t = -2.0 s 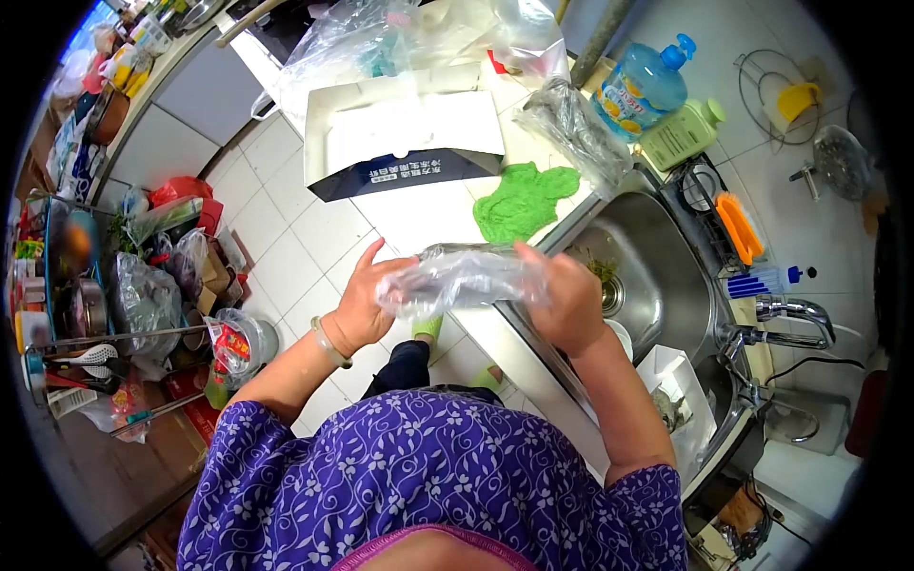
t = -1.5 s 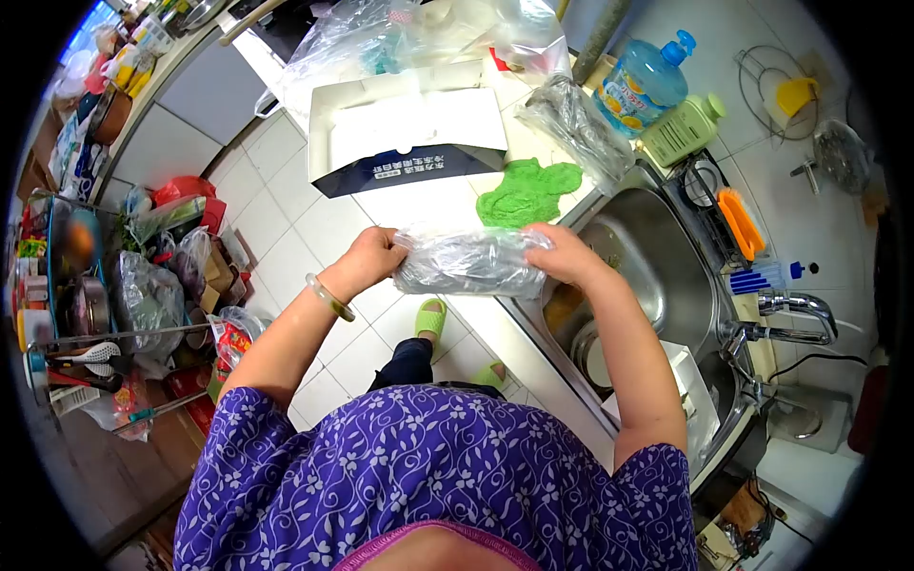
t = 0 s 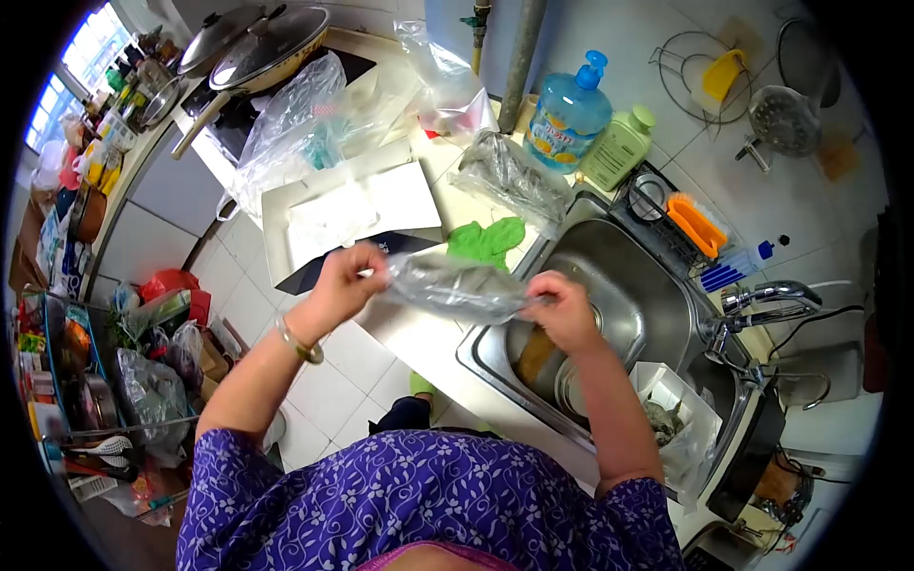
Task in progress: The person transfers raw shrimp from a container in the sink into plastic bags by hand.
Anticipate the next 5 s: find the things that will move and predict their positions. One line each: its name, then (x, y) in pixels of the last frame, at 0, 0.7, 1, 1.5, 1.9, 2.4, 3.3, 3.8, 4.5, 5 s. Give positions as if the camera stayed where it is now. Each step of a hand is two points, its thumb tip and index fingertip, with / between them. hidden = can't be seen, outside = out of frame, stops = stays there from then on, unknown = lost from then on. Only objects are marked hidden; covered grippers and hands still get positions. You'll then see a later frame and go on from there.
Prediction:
rolled plastic bag of shrimp: (460, 288) (520, 161) stops
clear plastic food bag: (383, 103) (383, 103) (383, 103) (388, 89) (364, 74) (431, 320) (423, 343) (420, 349) (524, 408) (645, 424)
left hand: (385, 279)/(382, 275) (463, 137)/(477, 134) (387, 177)/(387, 175) (403, 117)/(385, 119) (312, 10)/(357, 14) (288, 280)/(305, 286) (293, 325)/(315, 318) (311, 330)/(325, 324) (535, 403)/(537, 377) (729, 445)/(736, 434)
right hand: (521, 306)/(526, 296) (571, 209)/(566, 197) (545, 275)/(549, 251) (510, 352)/(506, 337) (522, 356)/(524, 342) (484, 344)/(461, 267) (581, 311)/(545, 316) (532, 338)/(529, 334) (643, 425)/(643, 377) (717, 443)/(720, 421)

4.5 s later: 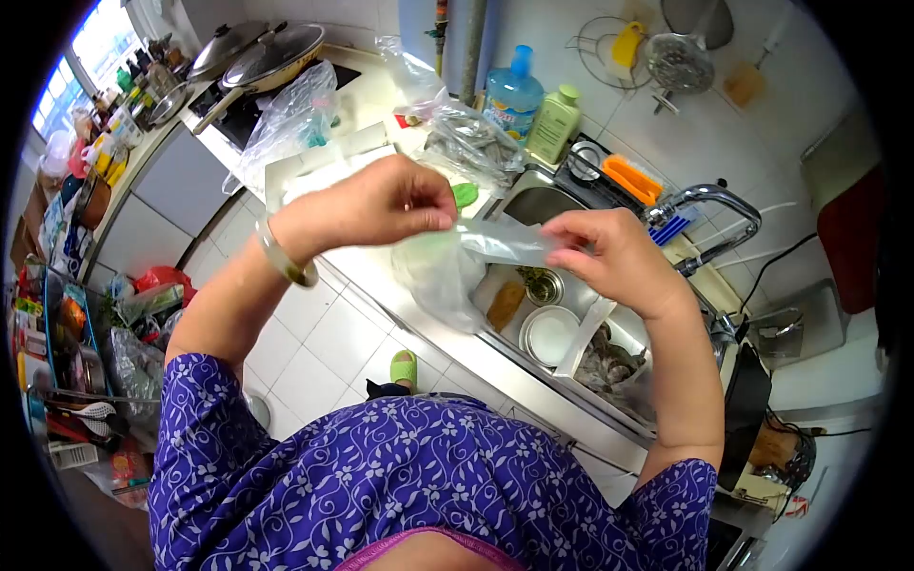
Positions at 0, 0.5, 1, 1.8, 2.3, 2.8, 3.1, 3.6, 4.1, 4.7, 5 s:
clear plastic food bag: (454, 264) (544, 245) (541, 264) (498, 276) (493, 284) (511, 301) (516, 307) (546, 303) (545, 302) (531, 303) (492, 306)
left hand: (451, 231)/(452, 217) (609, 221)/(608, 205) (521, 233)/(533, 246) (481, 293)/(481, 300) (454, 301)/(443, 281) (493, 272)/(522, 225) (463, 261)/(486, 240) (476, 295)/(490, 285) (470, 310)/(479, 292) (470, 293)/(496, 291) (451, 304)/(466, 263)
right hand: (555, 266)/(542, 221) (623, 260)/(626, 250) (558, 289)/(578, 306) (523, 293)/(540, 274) (537, 281)/(536, 251) (539, 291)/(536, 256) (595, 302)/(593, 255) (561, 317)/(557, 292) (555, 318)/(566, 264) (534, 333)/(551, 256) (562, 367)/(554, 342)

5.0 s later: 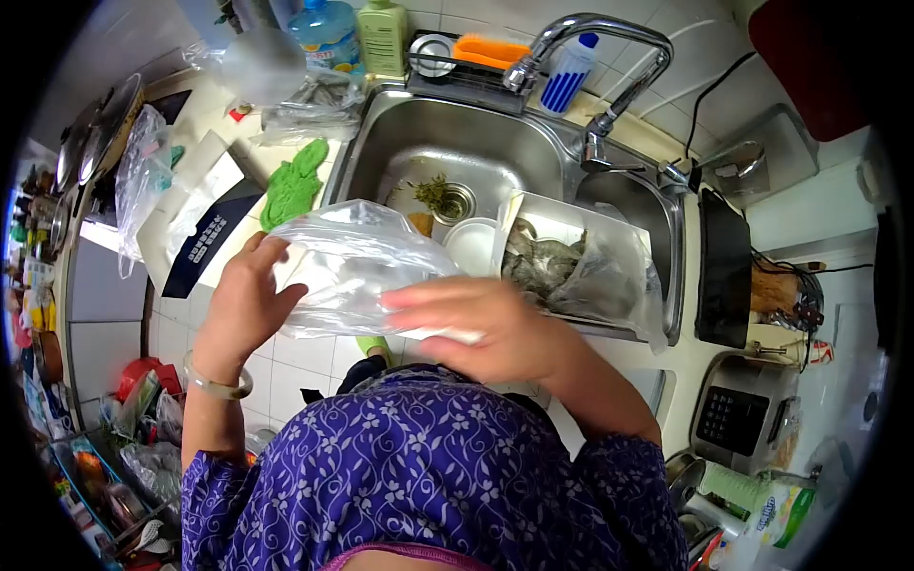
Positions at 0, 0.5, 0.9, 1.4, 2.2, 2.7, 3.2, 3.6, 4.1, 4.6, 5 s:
clear plastic food bag: (360, 268) (404, 274) (429, 266) (425, 279) (490, 257) (554, 225) (485, 228) (385, 261) (405, 279) (434, 270) (462, 247)
clear plastic box liner: (611, 283) (621, 331) (615, 366) stops
raw grey shrimp: hidden hidden hidden (615, 265) (662, 244) (531, 240) (467, 215) (387, 266) (414, 282) (425, 284) hidden
raw grey shrimp: hidden hidden hidden hidden hidden hidden hidden hidden (588, 285) (602, 239) hidden
left hand: (300, 296)/(294, 247) (342, 298)/(326, 278) (368, 288)/(354, 261) (372, 307)/(352, 273) (438, 306)/(426, 213) (503, 304)/(510, 202) (402, 268)/(439, 194) (323, 285)/(346, 214) (339, 304)/(359, 225) (372, 300)/(406, 214) (398, 296)/(435, 214)
right hand: (434, 327)/(404, 304) (629, 328)/(626, 315) (564, 390)/(550, 376) (614, 274)/(613, 256) (664, 245)/(671, 226) (515, 264)/(520, 240) (414, 247)/(404, 235) (584, 287)/(578, 252) (606, 294)/(598, 269) (627, 262)/(619, 228) (440, 287)/(433, 279)

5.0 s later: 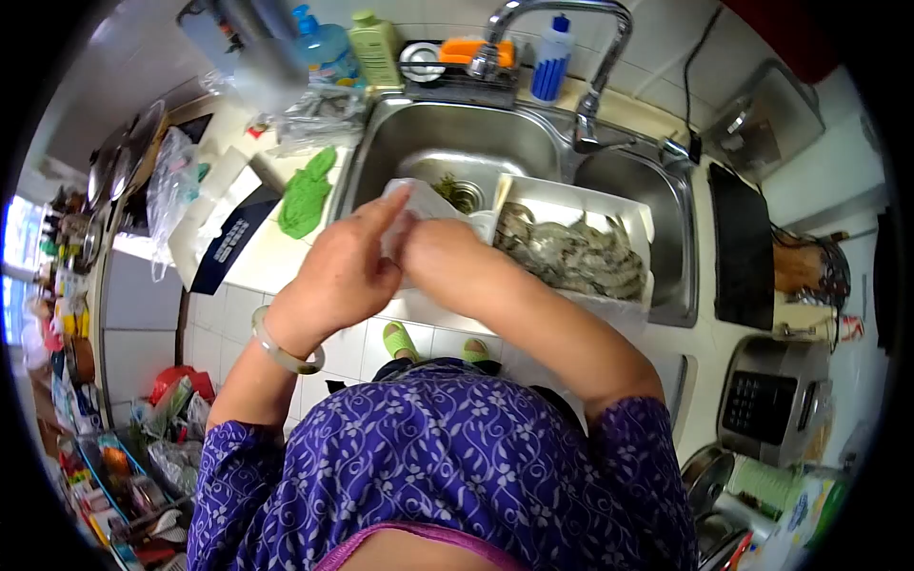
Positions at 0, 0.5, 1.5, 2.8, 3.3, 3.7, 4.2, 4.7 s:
clear plastic food bag: (426, 214) (349, 256) (405, 230) (392, 244) (421, 236) (444, 229) (409, 242) (404, 239)
raw grey shrimp: hidden hidden hidden (616, 249) (581, 195) hidden hidden hidden
raw grey shrimp: hidden hidden hidden hidden hidden hidden (517, 218) (436, 242)
left hand: (371, 261)/(400, 187) (285, 297)/(294, 224) (341, 274)/(367, 187) (330, 268)/(356, 194) (361, 251)/(396, 178) (379, 258)/(421, 185) (350, 266)/(380, 193) (354, 264)/(386, 194)
right hand: (419, 260)/(414, 253) (546, 254)/(536, 230) (403, 262)/(387, 250) (630, 245)/(627, 234) (603, 211)/(605, 197) (416, 274)/(407, 269) (536, 216)/(534, 213) (442, 249)/(440, 234)

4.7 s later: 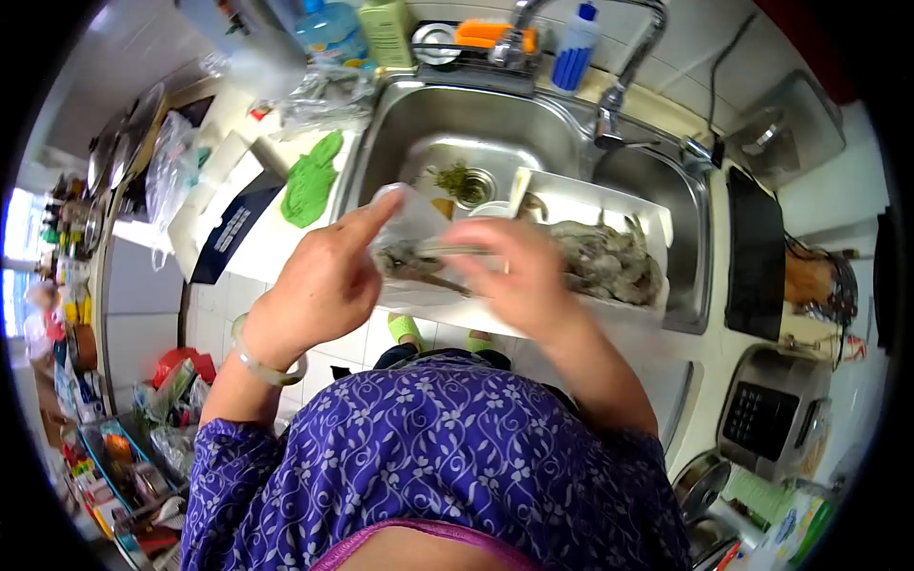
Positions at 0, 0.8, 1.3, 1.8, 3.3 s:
clear plastic food bag: (414, 246) (401, 261) (381, 259) (321, 266) (318, 278)
raw grey shrimp: hidden (620, 285) (585, 258) (332, 272) hidden
left hand: (359, 271)/(396, 195) (326, 290)/(363, 225) (317, 288)/(351, 222) (263, 295)/(281, 231) (247, 310)/(262, 245)
right hand: (456, 258)/(454, 242) (633, 300)/(622, 267) (585, 275)/(583, 251) (357, 284)/(341, 267) (389, 282)/(380, 264)

